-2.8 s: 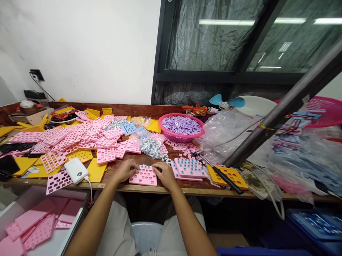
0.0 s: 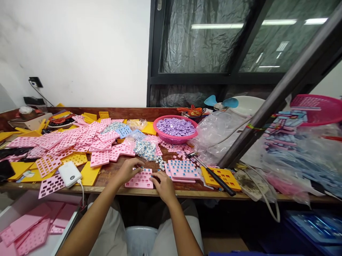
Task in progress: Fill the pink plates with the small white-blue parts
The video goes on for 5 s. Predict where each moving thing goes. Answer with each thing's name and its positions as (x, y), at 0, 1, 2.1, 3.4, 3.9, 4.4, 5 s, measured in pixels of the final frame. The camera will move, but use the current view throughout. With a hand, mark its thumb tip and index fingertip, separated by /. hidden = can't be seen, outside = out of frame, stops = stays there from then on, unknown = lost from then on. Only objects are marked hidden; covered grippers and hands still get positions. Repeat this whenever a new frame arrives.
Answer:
left hand: (142, 169)/(145, 165) (137, 171)/(136, 173) (134, 171)/(134, 173) (134, 172)/(134, 174) (134, 173)/(134, 174) (134, 174)/(135, 172) (150, 159)/(154, 158)
right hand: (152, 177)/(150, 176) (150, 172)/(148, 173) (158, 159)/(158, 161) (145, 173)/(141, 173) (145, 173)/(144, 174) (160, 173)/(158, 172) (157, 182)/(158, 183)

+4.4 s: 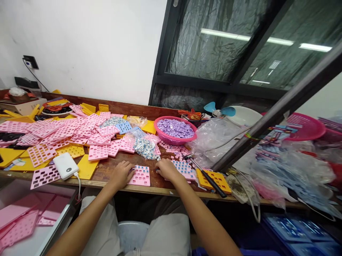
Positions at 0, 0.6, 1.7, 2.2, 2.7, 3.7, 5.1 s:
small white-blue part: hidden (157, 181) (155, 184) (153, 183) (138, 171) hidden hidden
left hand: (135, 170)/(135, 168) (150, 157)/(153, 157) (151, 161)/(151, 161) (135, 164)/(135, 165) (129, 171)/(130, 173) (130, 173)/(130, 172) (129, 171)/(135, 171)
right hand: (159, 171)/(158, 170) (157, 180)/(158, 181) (155, 183)/(156, 183) (152, 180)/(154, 180) (139, 170)/(141, 171) stops

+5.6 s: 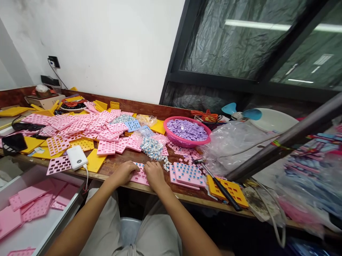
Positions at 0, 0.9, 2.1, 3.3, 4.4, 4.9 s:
left hand: (134, 171)/(140, 173) (135, 169)/(140, 168) (135, 175)/(138, 173) (134, 177)/(138, 171) (156, 166)/(159, 165) (157, 166)/(161, 168)
right hand: (145, 168)/(145, 169) (156, 160)/(157, 160) (143, 166)/(141, 168) (165, 163)/(167, 157) (163, 168)/(162, 166) (164, 174)/(163, 173)

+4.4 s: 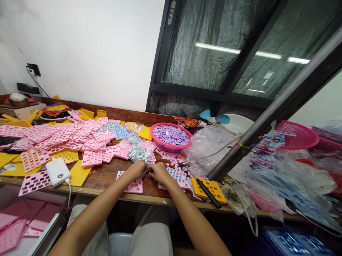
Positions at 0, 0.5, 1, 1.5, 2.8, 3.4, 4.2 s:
small white-blue part: hidden (150, 181) (148, 183) (134, 180) hidden hidden hidden
left hand: (144, 173)/(147, 172) (145, 173)/(148, 174) (133, 168)/(138, 164) (125, 179)/(132, 173) (144, 173)/(147, 172) (140, 174)/(144, 171) (117, 182)/(121, 181)
right hand: (150, 175)/(149, 172) (150, 180)/(150, 180) (148, 184)/(147, 182) (135, 180)/(133, 180) (152, 180)/(150, 178) (150, 180)/(147, 179) (141, 182)/(138, 180)

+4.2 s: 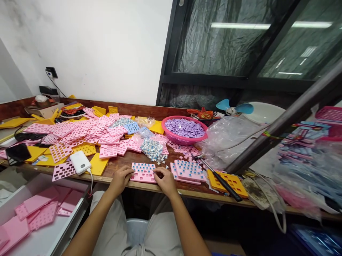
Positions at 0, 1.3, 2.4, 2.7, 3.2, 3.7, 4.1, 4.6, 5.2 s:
left hand: (133, 173)/(136, 172) (138, 173)/(138, 174) (149, 163)/(150, 162) (134, 174)/(131, 172) (139, 180)/(133, 175) (135, 176)/(134, 176) (134, 175)/(133, 176) (135, 176)/(133, 177) (154, 161)/(155, 162)
right hand: (156, 173)/(153, 172) (162, 171)/(159, 168) (171, 169)/(168, 171) (161, 165)/(156, 165) (146, 172)/(143, 169) (146, 170)/(144, 170) (146, 170)/(144, 169) (146, 170)/(144, 171) (162, 165)/(159, 160)

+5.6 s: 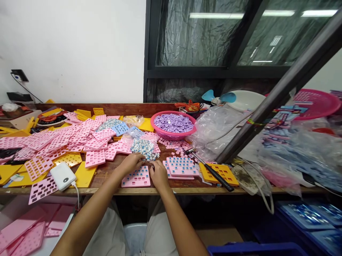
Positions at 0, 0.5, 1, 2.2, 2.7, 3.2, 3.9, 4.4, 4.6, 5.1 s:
left hand: (143, 161)/(147, 161) (135, 178)/(136, 177) (133, 183)/(135, 182) (146, 161)/(148, 160) (151, 162)/(150, 159) (147, 160)/(149, 159) (135, 175)/(138, 174) (138, 180)/(139, 181) (139, 182)/(140, 181) (136, 177)/(137, 178)
right hand: (153, 167)/(149, 163) (144, 175)/(140, 172) (143, 178)/(140, 177) (146, 183)/(144, 181) (147, 183)/(145, 183) (146, 181)/(145, 183) (146, 181)/(145, 184) (147, 178)/(145, 178) (149, 163)/(147, 164) (149, 161)/(148, 161)

